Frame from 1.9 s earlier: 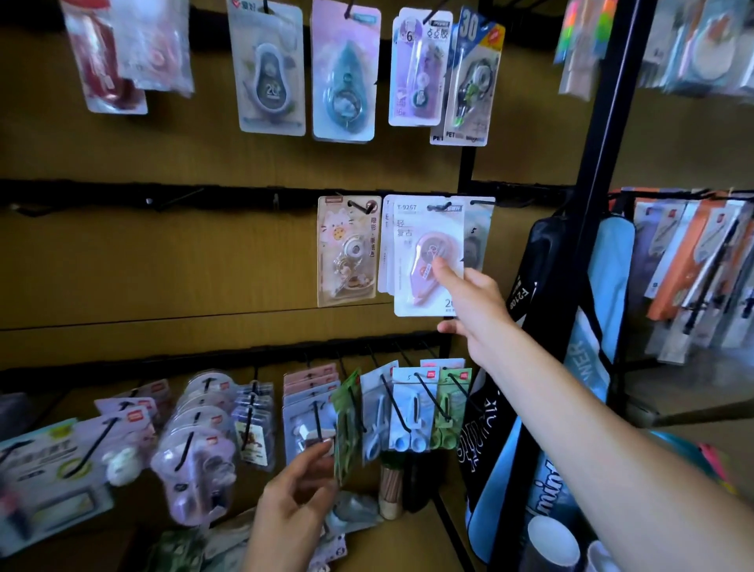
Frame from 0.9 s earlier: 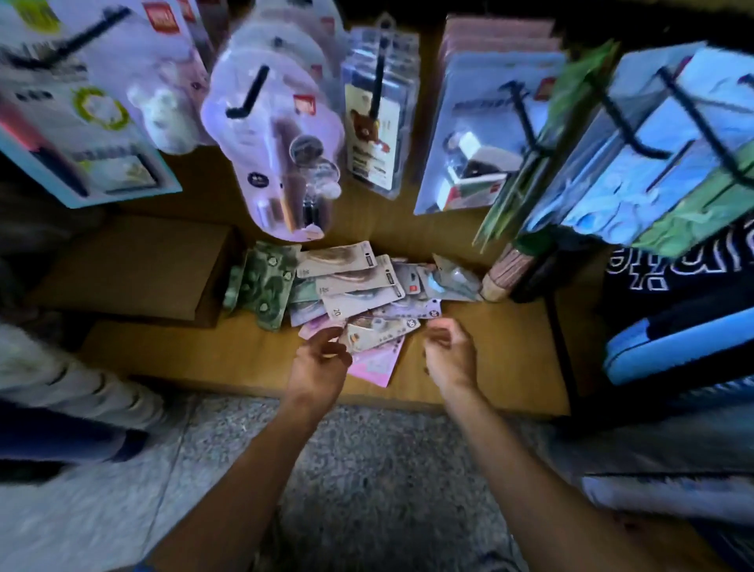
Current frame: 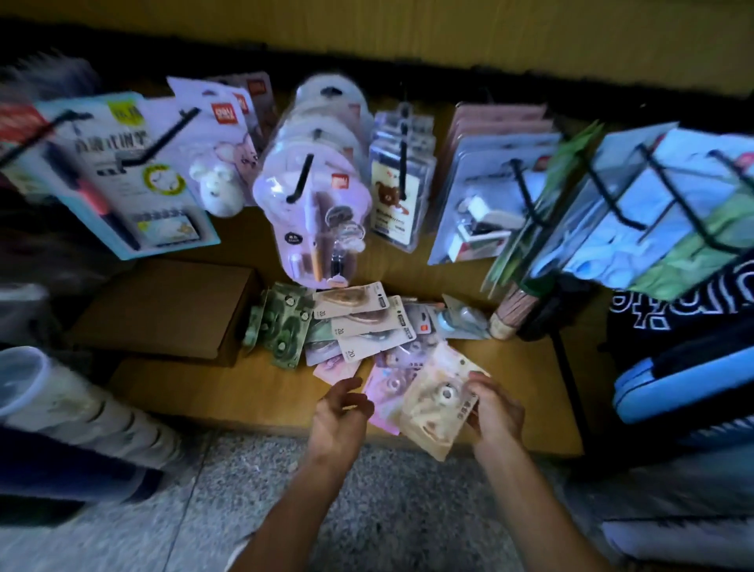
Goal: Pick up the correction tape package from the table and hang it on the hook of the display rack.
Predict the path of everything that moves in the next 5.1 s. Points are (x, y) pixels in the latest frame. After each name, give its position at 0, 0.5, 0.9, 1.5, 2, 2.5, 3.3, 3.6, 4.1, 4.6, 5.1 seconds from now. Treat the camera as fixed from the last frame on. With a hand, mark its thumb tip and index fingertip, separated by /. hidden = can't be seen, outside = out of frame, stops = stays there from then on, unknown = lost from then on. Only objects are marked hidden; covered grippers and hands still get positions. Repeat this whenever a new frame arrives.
beige cartoon correction tape package: (441, 399) (584, 398) (703, 391) (608, 346) (738, 325) outside outside outside outside outside outside
left hand: (372, 400)/(371, 382) (582, 404)/(545, 354) (697, 423)/(660, 352) (578, 337)/(619, 326) outside unknown
right hand: (463, 386)/(466, 374) (598, 415)/(657, 300) (734, 442)/(723, 382) (690, 378)/(665, 337) outside unknown

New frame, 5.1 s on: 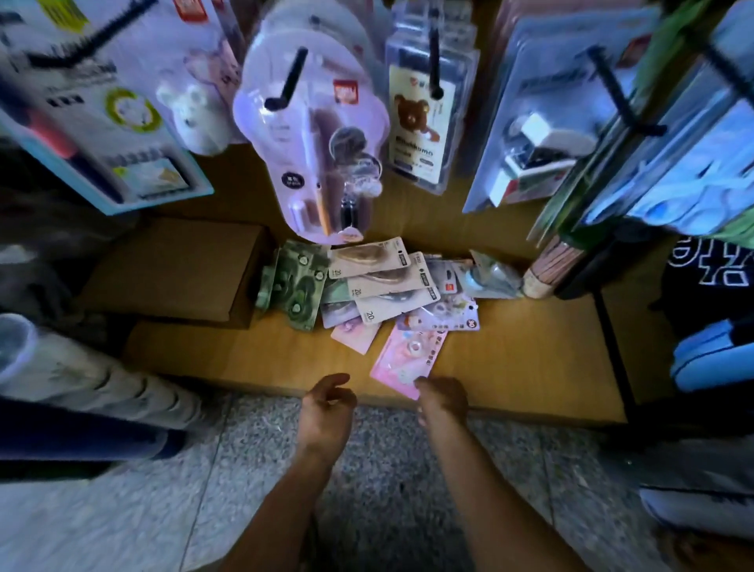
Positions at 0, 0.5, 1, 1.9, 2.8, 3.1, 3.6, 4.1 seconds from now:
pink cartoon correction tape package: (409, 357) (403, 351) (429, 395) hidden hidden hidden hidden hidden
left hand: (346, 397)/(350, 381) (343, 394)/(350, 376) (360, 397)/(368, 384) (700, 430)/(735, 472) unknown
right hand: (413, 379)/(416, 393) (384, 383)/(392, 348) (410, 410)/(447, 381) outside unknown

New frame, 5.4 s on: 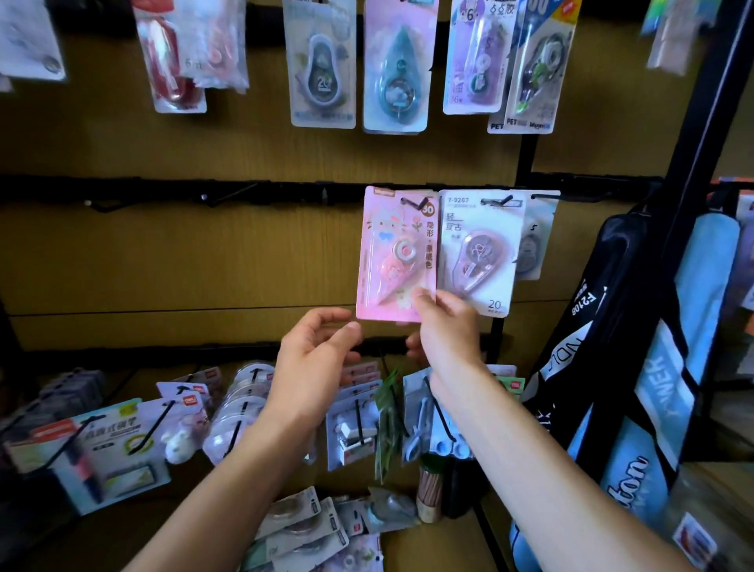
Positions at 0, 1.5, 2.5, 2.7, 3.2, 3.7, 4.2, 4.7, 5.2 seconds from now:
pink cartoon correction tape package: (398, 254) hidden (414, 238) stops
white-card pink correction tape package: (303, 528) (297, 535) (341, 550) (356, 528) (368, 276) (338, 271) (330, 253) (336, 239) (336, 239)
left hand: (353, 322)/(358, 314) outside outside (298, 566)/(309, 569) (314, 336)/(320, 340) (291, 312)/(298, 312) (285, 293)/(292, 298) (288, 497)/(294, 484) outside
right hand: (419, 289)/(408, 302) (288, 545)/(286, 543) outside/(365, 569) outside/(395, 542) (413, 324)/(417, 284) (378, 297)/(374, 263) (354, 286)/(356, 262) (360, 475)/(364, 462) outside

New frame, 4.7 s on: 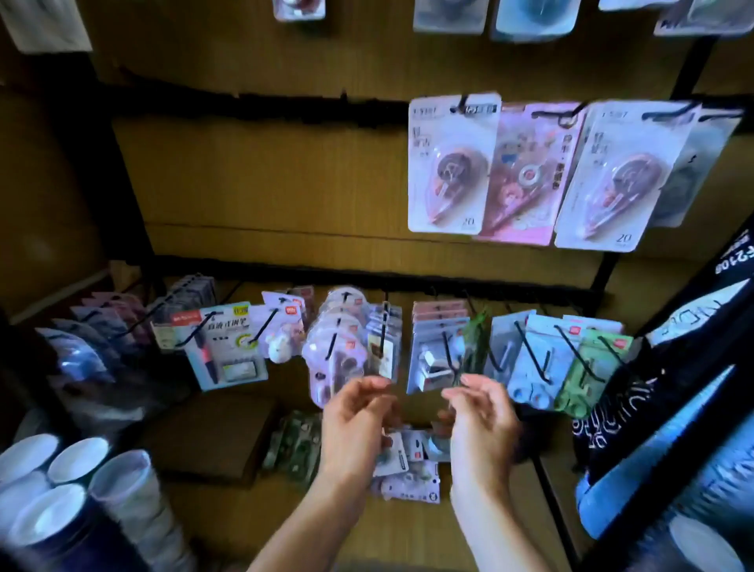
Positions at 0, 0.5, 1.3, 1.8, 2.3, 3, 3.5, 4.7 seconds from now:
white-card blue correction tape package: (392, 454) (392, 454) (383, 467) (410, 470) (448, 277) (437, 197) (444, 166) (444, 166)
left hand: (383, 407)/(389, 397) (319, 527)/(326, 522) (316, 524)/(321, 518) (376, 460)/(381, 452) (407, 277)/(428, 304) (408, 177)/(416, 218) (367, 277)/(370, 269) (320, 480)/(326, 473)
right hand: (448, 404)/(455, 391) (411, 522)/(407, 519) (384, 487)/(385, 483) (433, 491)/(426, 489) (464, 327)/(489, 271) (466, 179)/(474, 143) (495, 228)/(496, 204) (363, 440)/(362, 441)

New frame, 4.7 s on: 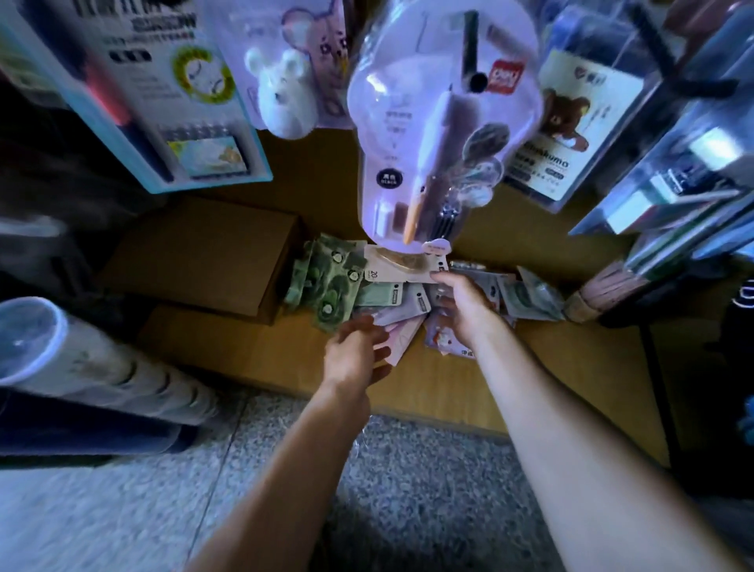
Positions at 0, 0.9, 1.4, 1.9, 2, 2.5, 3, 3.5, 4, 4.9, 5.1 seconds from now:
white-card yellow correction tape package: (404, 264) (639, 386) hidden hidden hidden hidden hidden hidden hidden hidden hidden
green correction tape package: (336, 284) (336, 284) (336, 284) (336, 284) (336, 284) (336, 284) (336, 284) (333, 293) (353, 313) (448, 490) (467, 487)
left hand: (369, 333)/(376, 323) (544, 471)/(525, 403) unknown
right hand: (428, 279)/(425, 280) outside unknown

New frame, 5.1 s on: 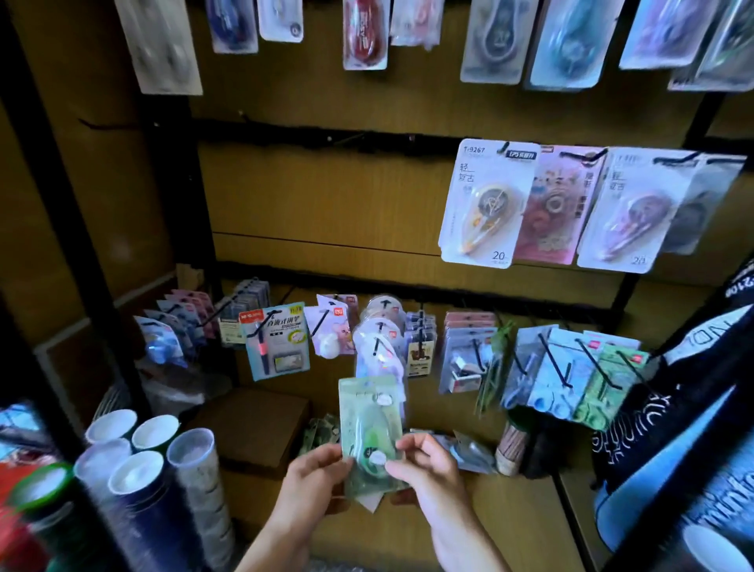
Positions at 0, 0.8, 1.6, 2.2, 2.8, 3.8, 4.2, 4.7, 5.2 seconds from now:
green correction tape package: (372, 435) (407, 197) (414, 203) (417, 194) (408, 206) (422, 194) (422, 194) hidden hidden
left hand: (351, 456)/(365, 454) (363, 245)/(374, 232) (356, 287)/(366, 274) (356, 297)/(366, 285) (357, 299)/(367, 288) (344, 337)/(351, 327) (295, 488)/(303, 475) (268, 472)/(279, 458) (277, 512)/(282, 498)
right hand: (383, 465)/(396, 455) (415, 229)/(427, 189) (419, 234)/(431, 198) (421, 228)/(429, 194) (418, 235)/(425, 203) (430, 259)/(434, 238) (365, 455)/(362, 451) (317, 464)/(311, 453) (309, 469)/(308, 452)

